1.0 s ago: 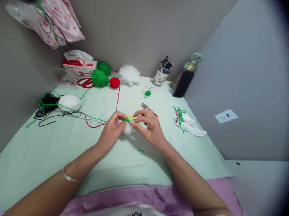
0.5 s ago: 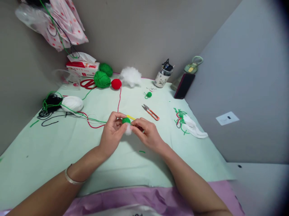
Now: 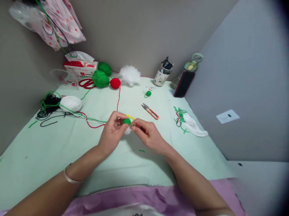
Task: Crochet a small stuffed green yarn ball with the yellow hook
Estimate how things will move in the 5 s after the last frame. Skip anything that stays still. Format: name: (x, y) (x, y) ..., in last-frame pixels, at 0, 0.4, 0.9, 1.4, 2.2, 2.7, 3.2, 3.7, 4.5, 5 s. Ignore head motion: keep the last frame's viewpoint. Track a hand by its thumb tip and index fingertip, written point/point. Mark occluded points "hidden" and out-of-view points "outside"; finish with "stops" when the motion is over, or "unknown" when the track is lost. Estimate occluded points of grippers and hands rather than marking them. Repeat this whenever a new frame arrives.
tuft of white stuffing: (128, 130) (129, 126) (127, 132) (125, 128) (126, 124) (128, 121) (127, 122) (130, 125) (129, 125) (128, 130)
right hand: (133, 128)/(132, 133) (130, 125)/(134, 129) (128, 129)/(128, 135) (133, 124)/(136, 124) (131, 126)/(133, 134) (131, 123)/(135, 129) (127, 131)/(130, 134) (132, 125)/(137, 130) (130, 125)/(134, 131) (130, 129)/(129, 135)

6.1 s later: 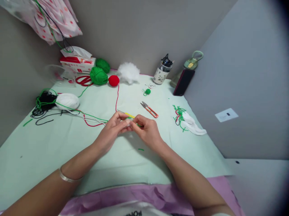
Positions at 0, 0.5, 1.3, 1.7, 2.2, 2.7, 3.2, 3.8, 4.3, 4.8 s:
left hand: (131, 120)/(128, 119) (129, 122)/(124, 119) (130, 122)/(124, 120) (129, 119)/(125, 120) (129, 123)/(124, 119) (131, 121)/(127, 118) (129, 121)/(125, 118) (129, 120)/(124, 116) (128, 116)/(127, 110) (129, 119)/(132, 109)
right hand: (130, 123)/(134, 129) (126, 126)/(127, 132) (128, 126)/(129, 132) (129, 124)/(132, 129) (128, 128)/(129, 134) (131, 120)/(133, 127) (128, 125)/(130, 132) (128, 127)/(130, 133) (127, 121)/(126, 127) (131, 121)/(131, 128)

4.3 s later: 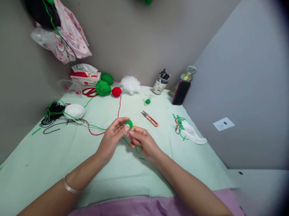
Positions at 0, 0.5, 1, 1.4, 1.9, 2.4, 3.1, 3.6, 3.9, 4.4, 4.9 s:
small green crocheted ball: (129, 124) (132, 125) (127, 128) (130, 133) (131, 131) (128, 131) (126, 131) (127, 126) (119, 122) (121, 123) (122, 124)
yellow crochet hook: (135, 126) (135, 126) (135, 126) (135, 126) (135, 126) (135, 126) (135, 126) (135, 126) (135, 126) (133, 126) (134, 133)
tuft of white stuffing: hidden (129, 127) hidden hidden hidden (129, 133) hidden hidden hidden hidden hidden
left hand: (130, 126)/(129, 120) (131, 128)/(133, 119) (130, 128)/(128, 124) (129, 131)/(126, 129) (131, 128)/(133, 129) (132, 131)/(131, 129) (131, 132)/(128, 129) (131, 128)/(129, 123) (123, 122)/(119, 118) (124, 124)/(124, 119) (125, 125)/(125, 118)
right hand: (128, 130)/(128, 136) (133, 130)/(132, 136) (127, 135)/(129, 143) (132, 132)/(135, 138) (131, 132)/(135, 136) (131, 133)/(133, 139) (130, 136)/(129, 142) (129, 130)/(132, 138) (126, 136)/(123, 140) (139, 131)/(134, 125) (134, 129)/(129, 134)

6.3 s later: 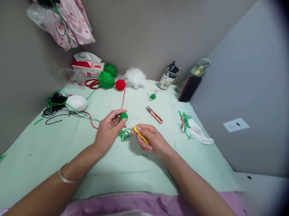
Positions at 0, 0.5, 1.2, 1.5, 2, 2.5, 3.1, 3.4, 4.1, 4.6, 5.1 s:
small green crocheted ball: (124, 116) (128, 122) (129, 122) (127, 118) (128, 122) (129, 122) (130, 124) (129, 126) (127, 122) (123, 116) (128, 119)
yellow crochet hook: (141, 135) (146, 138) (145, 146) (149, 149) (149, 144) (150, 143) (149, 141) (143, 149) (148, 143) (144, 164) (148, 141)
left hand: (128, 119)/(126, 112) (131, 123)/(131, 117) (130, 124)/(133, 118) (130, 120)/(128, 115) (130, 123)/(134, 118) (131, 124)/(132, 119) (133, 125)/(133, 121) (131, 127)/(132, 124) (127, 124)/(132, 120) (125, 118)/(124, 111) (131, 120)/(129, 116)
right hand: (136, 127)/(131, 134) (136, 127)/(131, 132) (133, 131)/(129, 137) (133, 140)/(127, 148) (135, 130)/(129, 137) (136, 130)/(129, 136) (136, 129)/(131, 135) (132, 134)/(131, 141) (135, 132)/(130, 137) (128, 154)/(120, 166) (137, 127)/(132, 134)

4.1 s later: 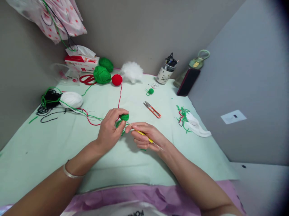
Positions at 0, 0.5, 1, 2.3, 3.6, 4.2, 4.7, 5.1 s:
small green crocheted ball: (124, 117) (120, 111) (126, 115) (127, 120) (130, 118) (129, 122) (128, 120) (128, 123)
yellow crochet hook: (145, 137) (141, 158) (145, 135) (140, 144) (142, 117) stops
left hand: (124, 119)/(129, 115) (121, 113)/(120, 107) (128, 115)/(126, 111) (128, 121)/(128, 119) (130, 120)/(131, 114) (131, 123)/(130, 118) (130, 117)/(128, 116) (129, 124)/(134, 117)
right hand: (132, 127)/(127, 132) (124, 149)/(117, 161) (134, 122)/(129, 129) (130, 127)/(130, 136) (130, 121)/(132, 122) (129, 125)/(136, 133) (128, 126)/(128, 131) (142, 111)/(138, 114)

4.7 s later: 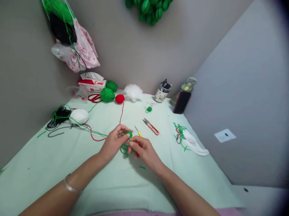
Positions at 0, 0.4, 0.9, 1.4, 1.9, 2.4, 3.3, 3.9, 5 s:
tuft of white stuffing: hidden hidden hidden hidden (138, 84) (115, 103) (120, 133) (118, 135) (124, 136)
left hand: (131, 133)/(129, 132) (130, 140)/(134, 134) (128, 97)/(128, 96) unknown
right hand: (129, 142)/(128, 147) (141, 128)/(138, 130) (131, 97)/(128, 87) (130, 97)/(130, 90) (131, 96)/(131, 90) (136, 95)/(135, 88) (131, 129)/(126, 132) (130, 135)/(131, 135) (128, 134)/(132, 142)

